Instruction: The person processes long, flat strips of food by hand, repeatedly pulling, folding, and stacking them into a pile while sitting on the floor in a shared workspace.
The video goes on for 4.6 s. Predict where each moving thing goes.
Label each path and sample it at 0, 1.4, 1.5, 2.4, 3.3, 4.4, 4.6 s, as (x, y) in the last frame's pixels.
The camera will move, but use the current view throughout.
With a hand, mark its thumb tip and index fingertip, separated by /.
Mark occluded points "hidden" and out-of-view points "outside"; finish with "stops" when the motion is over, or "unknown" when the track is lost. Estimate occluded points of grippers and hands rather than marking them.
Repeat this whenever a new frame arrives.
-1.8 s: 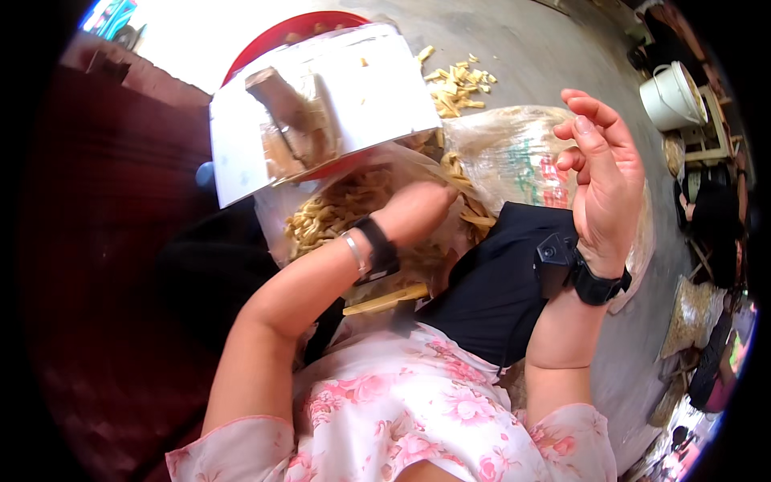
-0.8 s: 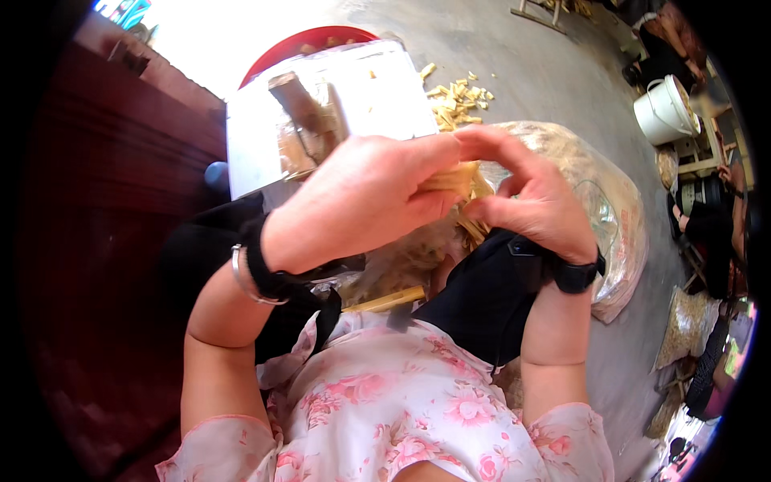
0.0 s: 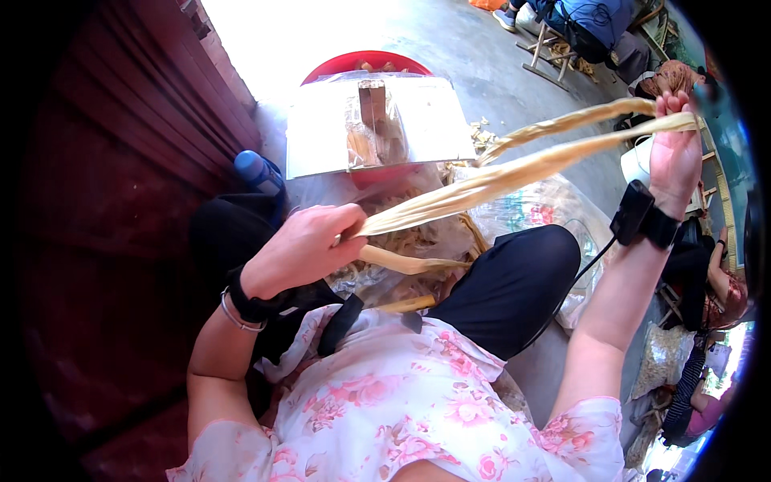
long pale yellow tofu skin strip: (512, 172) (590, 138) (599, 151) (494, 236) (409, 168) (390, 185) (398, 200)
left hand: (360, 243)/(352, 235) (549, 77)/(585, 81) (549, 173)/(576, 144) (466, 245)/(473, 195) (376, 166)/(383, 144) (373, 204)/(379, 188) (385, 203)/(388, 187)
right hand: (693, 110)/(679, 92) (665, 126)/(660, 111) (660, 118)/(655, 93) (533, 154)/(497, 177) (436, 165)/(417, 175) (399, 186)/(382, 185) (397, 190)/(381, 184)

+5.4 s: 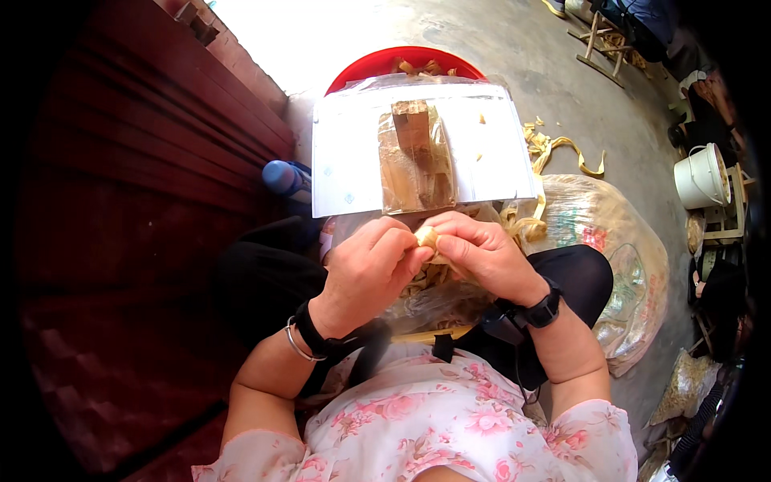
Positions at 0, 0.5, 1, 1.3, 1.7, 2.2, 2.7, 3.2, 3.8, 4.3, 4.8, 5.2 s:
long pale yellow tofu skin strip: (428, 239) (459, 243) (446, 256) (438, 245) (427, 172) (434, 227) (453, 221) (440, 228) (435, 236) (432, 240) (432, 239) (441, 231)
left hand: (418, 249)/(412, 246) (421, 258)/(418, 266) (421, 239)/(424, 247) (413, 253)/(405, 246) (394, 184)/(396, 173) (399, 222)/(406, 206) (424, 239)/(432, 231) (418, 234)/(428, 224) (421, 232)/(421, 222) (414, 230)/(415, 220) (408, 225)/(408, 218) (425, 249)/(418, 244)
right hand: (443, 236)/(426, 233) (479, 183)/(482, 186) (453, 207)/(459, 202) (448, 208)/(453, 200) (455, 172)/(454, 164) (447, 220)/(438, 211) (453, 227)/(437, 215) (459, 237)/(444, 232) (439, 242)/(436, 224) (441, 248)/(422, 237) (438, 252)/(416, 240) (459, 212)/(441, 214)

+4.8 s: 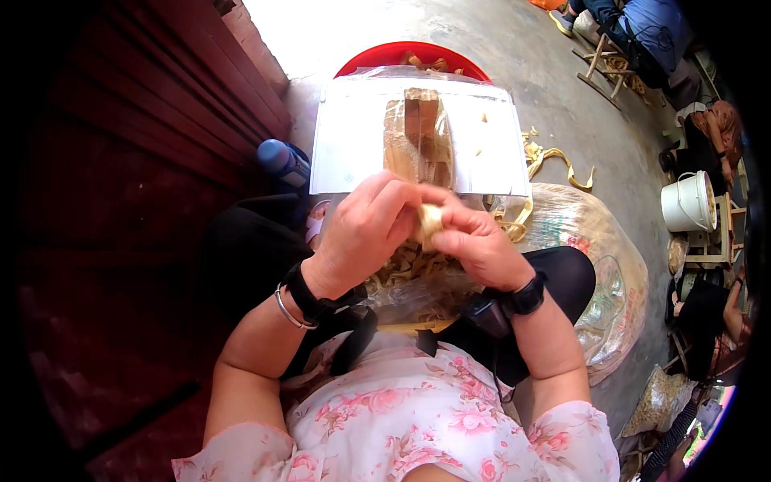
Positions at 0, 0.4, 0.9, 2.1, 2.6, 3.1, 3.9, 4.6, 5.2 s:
long pale yellow tofu skin strip: (430, 223) (438, 216) (444, 228) (432, 163) (454, 213) (462, 183) (451, 224) (433, 214) (441, 244)
left hand: (406, 208)/(409, 200) (422, 233)/(415, 227) (423, 217)/(420, 220) (389, 167)/(397, 156) (383, 188)/(393, 169) (404, 209)/(401, 204) (424, 228)/(435, 215) (421, 223)/(414, 221) (438, 238)/(431, 238)
right hand: (435, 235)/(414, 222) (457, 199)/(439, 200) (457, 185)/(459, 186) (458, 164)/(464, 159) (465, 204)/(460, 217) (496, 214)/(481, 180) (450, 211)/(429, 201) (444, 218)/(429, 215) (439, 195)/(447, 195)

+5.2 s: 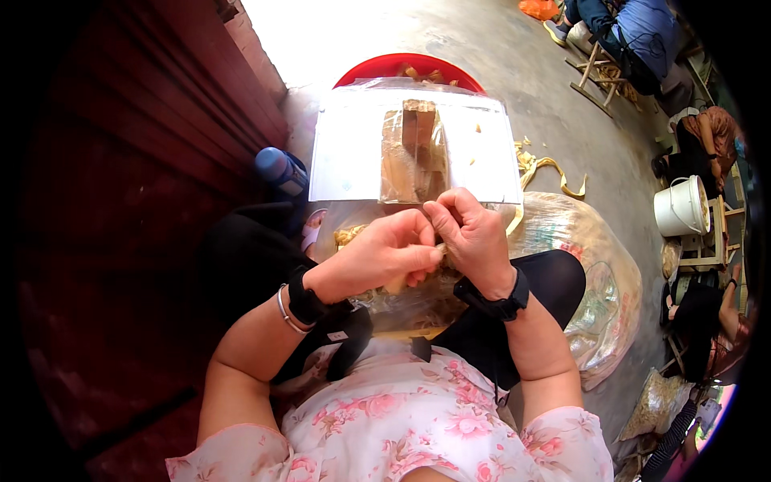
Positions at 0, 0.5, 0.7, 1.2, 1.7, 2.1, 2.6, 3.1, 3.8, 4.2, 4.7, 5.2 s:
long pale yellow tofu skin strip: (436, 251) (429, 162) (444, 174) (447, 202) (431, 219) (427, 237) (433, 228) (439, 228) (437, 237) (428, 187) (426, 194) (421, 218)
left hand: (433, 244)/(426, 244) (385, 177)/(395, 167) (373, 191)/(383, 184) (401, 227)/(399, 234) (405, 221)/(418, 197) (410, 227)/(417, 217) (421, 226)/(414, 217) (421, 235)/(400, 238) (418, 240)/(406, 238) (386, 193)/(393, 180) (392, 210)/(401, 195) (417, 243)/(420, 260)
right hand: (434, 202)/(442, 203) (455, 177)/(454, 170) (460, 187)/(466, 189) (464, 231)/(442, 208) (443, 210)/(428, 205) (431, 222)/(420, 210) (443, 217)/(421, 214) (454, 195)/(448, 194) (446, 198)/(451, 195) (454, 203)/(452, 195) (441, 214)/(435, 223) (444, 235)/(425, 197)

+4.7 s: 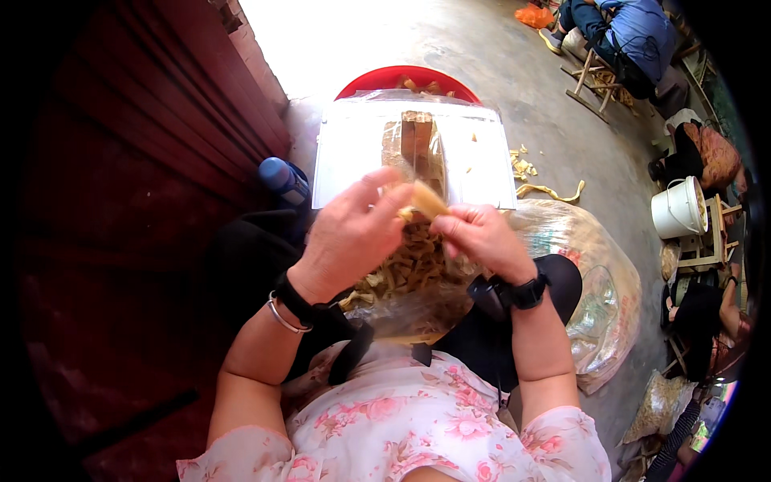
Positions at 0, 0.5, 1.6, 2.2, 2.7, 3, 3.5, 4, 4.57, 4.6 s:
long pale yellow tofu skin strip: (426, 201) (422, 224) (425, 231) (451, 232) (442, 254) (440, 242) (438, 183) (436, 216) (450, 213) (446, 216)
left hand: (394, 216)/(403, 202) (418, 248)/(421, 264) (409, 224)/(404, 217) (416, 241)/(407, 250) (432, 245)/(426, 251) (418, 256)/(407, 249) (383, 194)/(396, 184) (389, 218)/(392, 205) (428, 239)/(432, 217) (430, 239)/(432, 219)
right hand: (441, 221)/(435, 229) (443, 241)/(425, 204) (435, 240)/(420, 236) (474, 188)/(461, 209) (434, 212)/(437, 213) (453, 198)/(458, 200) (459, 186)/(461, 180) (469, 232)/(459, 228) (451, 216)/(438, 208) (450, 217)/(437, 211)

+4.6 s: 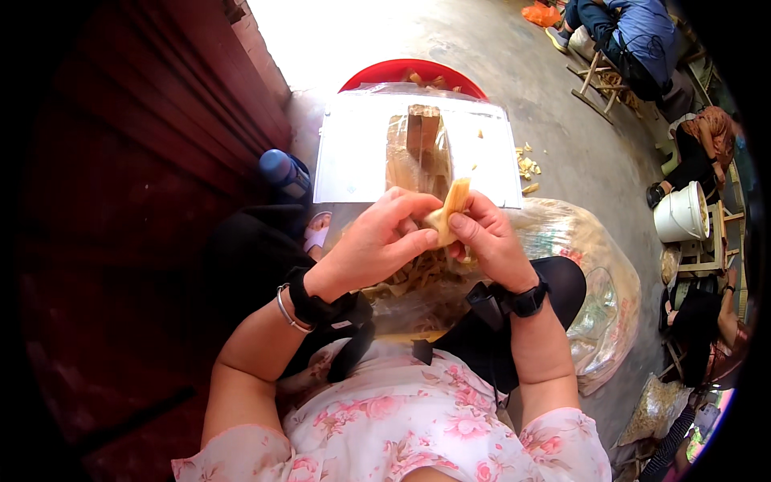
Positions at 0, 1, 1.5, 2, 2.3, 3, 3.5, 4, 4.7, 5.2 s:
long pale yellow tofu skin strip: (449, 213) (433, 230) (454, 234) (451, 236) (442, 249) (438, 244) (426, 176) (424, 217) (430, 224) (420, 216)
left hand: (432, 237)/(435, 216) (412, 220)/(415, 211) (420, 235)/(413, 246) (430, 247)/(422, 241) (426, 224)/(430, 235) (417, 248)/(410, 241) (388, 181)/(397, 173) (385, 203)/(400, 188) (400, 231)/(412, 195) (383, 230)/(394, 216)
right hand: (454, 215)/(440, 208) (443, 228)/(419, 219) (480, 180)/(476, 193) (471, 193)/(471, 197) (464, 205)/(465, 208) (450, 205)/(455, 204) (452, 172)/(458, 178) (451, 234)/(442, 239) (428, 236)/(418, 220) (437, 213)/(421, 215)

